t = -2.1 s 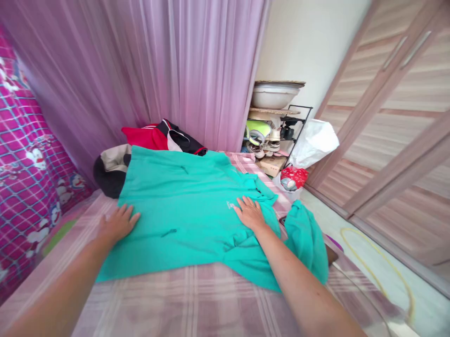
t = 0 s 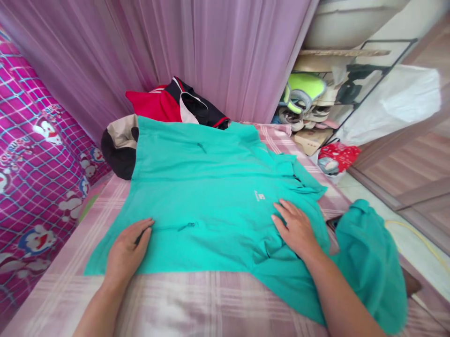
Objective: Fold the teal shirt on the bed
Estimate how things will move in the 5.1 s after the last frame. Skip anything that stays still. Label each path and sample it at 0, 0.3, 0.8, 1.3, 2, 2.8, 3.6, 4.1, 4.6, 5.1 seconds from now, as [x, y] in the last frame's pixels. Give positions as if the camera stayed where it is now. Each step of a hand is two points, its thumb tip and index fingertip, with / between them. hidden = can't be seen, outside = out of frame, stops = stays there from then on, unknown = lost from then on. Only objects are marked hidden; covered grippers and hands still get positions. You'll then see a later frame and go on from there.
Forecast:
left hand: [151, 230]/[155, 223] [153, 229]/[156, 219] [155, 230]/[157, 218] [156, 226]/[155, 216] [146, 229]/[152, 217] [140, 239]/[143, 226] [117, 241]/[122, 231] [101, 245]/[106, 241] [107, 244]/[108, 236] [111, 240]/[114, 236]

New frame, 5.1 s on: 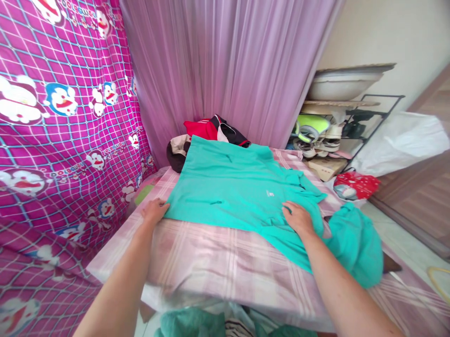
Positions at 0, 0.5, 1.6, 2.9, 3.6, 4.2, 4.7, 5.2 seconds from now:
left hand: [167, 204]/[167, 204] [167, 204]/[163, 199] [167, 200]/[165, 203] [168, 201]/[164, 206] [197, 198]/[193, 191] [190, 200]/[185, 194] [188, 202]/[184, 194] [186, 204]/[182, 196]
right hand: [284, 208]/[280, 205] [284, 208]/[281, 204] [285, 207]/[287, 202] [256, 209]/[261, 201] [260, 209]/[261, 203] [260, 208]/[261, 202] [280, 193]/[277, 191] [266, 175]/[264, 172]

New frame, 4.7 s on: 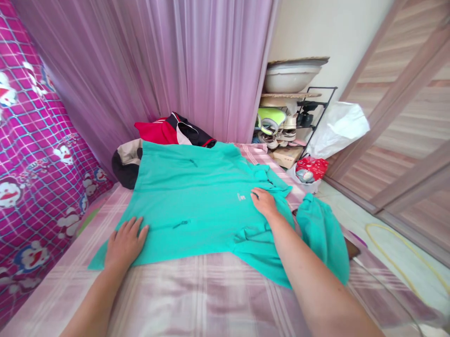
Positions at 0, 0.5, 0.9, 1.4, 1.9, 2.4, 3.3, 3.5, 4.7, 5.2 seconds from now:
left hand: [146, 229]/[141, 218] [144, 232]/[140, 221] [164, 217]/[165, 210] [179, 187]/[177, 180] [193, 185]/[190, 177] [199, 181]/[195, 172] [239, 175]/[236, 172] [240, 173]/[235, 169] [182, 203]/[183, 195] [185, 203]/[184, 195]
right hand: [251, 195]/[248, 192] [235, 177]/[233, 175] [242, 177]/[238, 174] [239, 176]/[238, 174] [240, 176]/[239, 174] [257, 174]/[255, 173] [261, 176]/[259, 176] [261, 174]/[259, 176] [242, 180]/[248, 177] [242, 181]/[246, 177]

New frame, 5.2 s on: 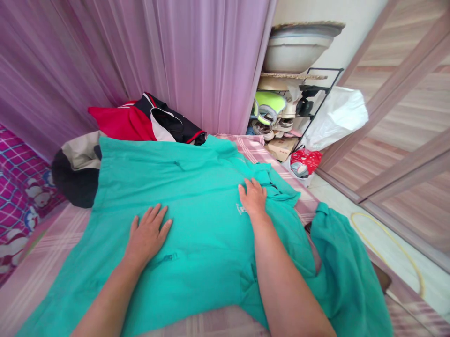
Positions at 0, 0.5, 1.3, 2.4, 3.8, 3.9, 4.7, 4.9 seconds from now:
left hand: [168, 221]/[166, 208] [166, 220]/[159, 207] [141, 217]/[133, 207] unknown
right hand: [240, 186]/[243, 179] [225, 193]/[225, 186] [226, 193]/[226, 186] [224, 191]/[226, 184] [213, 196]/[213, 188] [228, 189]/[229, 183] [244, 183]/[246, 179] [243, 180]/[246, 175]

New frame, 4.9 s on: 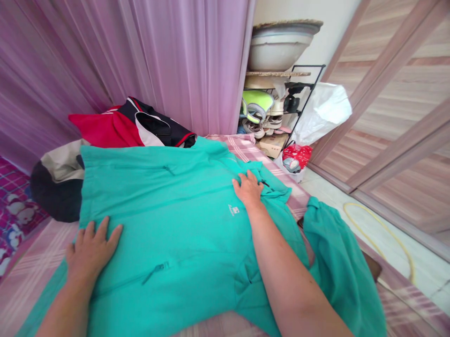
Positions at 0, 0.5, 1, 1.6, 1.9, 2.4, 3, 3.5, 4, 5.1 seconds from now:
left hand: [118, 223]/[104, 219] [118, 223]/[104, 219] [120, 224]/[110, 215] [118, 223]/[104, 218] [117, 224]/[103, 218] [118, 224]/[104, 218] [119, 224]/[104, 218] [154, 224]/[152, 210] [120, 228]/[112, 217] [117, 227]/[110, 219]
right hand: [235, 180]/[238, 175] [228, 184]/[225, 181] [232, 180]/[242, 171] [212, 189]/[215, 178] [218, 188]/[222, 179] [230, 184]/[230, 178] [207, 195]/[210, 186] [208, 197]/[208, 188] unknown

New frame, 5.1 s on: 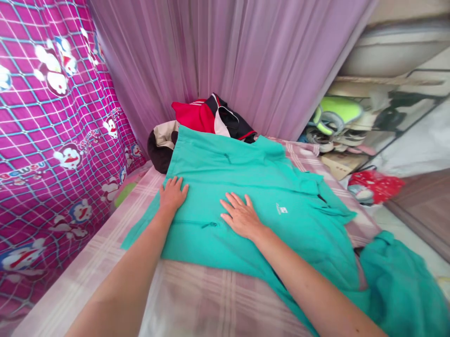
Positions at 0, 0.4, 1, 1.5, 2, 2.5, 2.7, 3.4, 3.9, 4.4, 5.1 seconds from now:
teal long-sleeved shirt: [233, 194] [232, 197] [232, 201] stops
left hand: [187, 185]/[182, 178] [204, 201]/[203, 195] [227, 231]/[221, 212] [165, 227]/[161, 213] [163, 226]/[160, 214] [143, 226]/[139, 222] stops
right hand: [221, 214]/[220, 202] [263, 216]/[264, 205] [248, 235]/[252, 218] [271, 238]/[274, 223] [272, 238]/[274, 224] [277, 239]/[275, 228] [277, 238]/[274, 228] [288, 240]/[280, 223] [288, 241]/[279, 225] [287, 241]/[275, 229] [285, 240]/[273, 229]

